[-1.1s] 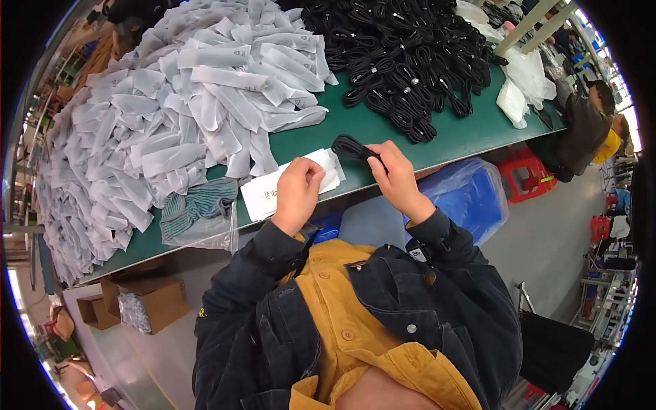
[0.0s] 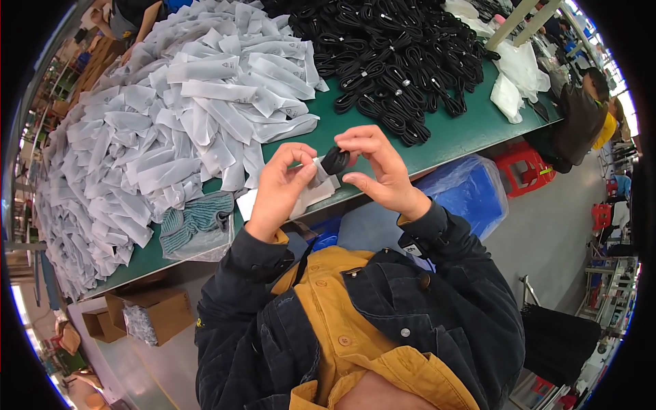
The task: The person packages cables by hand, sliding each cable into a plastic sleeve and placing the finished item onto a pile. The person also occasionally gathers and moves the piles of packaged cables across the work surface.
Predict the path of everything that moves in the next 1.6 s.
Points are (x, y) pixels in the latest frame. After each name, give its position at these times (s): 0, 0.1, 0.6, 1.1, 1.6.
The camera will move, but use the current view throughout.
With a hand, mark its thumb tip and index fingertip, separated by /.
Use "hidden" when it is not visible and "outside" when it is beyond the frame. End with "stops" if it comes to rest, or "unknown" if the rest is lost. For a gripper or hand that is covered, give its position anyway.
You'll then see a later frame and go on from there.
coiled black cable: (333, 162) (321, 163) (314, 156) hidden hidden
translucent white plastic sleeve: (311, 184) (307, 185) (314, 156) (241, 77) (241, 77)
coiled black cable: hidden hidden hidden (382, 126) (355, 157)
left hand: (313, 167)/(310, 166) (307, 157)/(309, 157) (268, 121)/(277, 113) (316, 183)/(313, 176) (314, 187)/(310, 184)
right hand: (345, 178)/(336, 156) (342, 170)/(335, 146) (345, 128)/(339, 119) (361, 137)/(373, 130) (362, 166)/(361, 148)

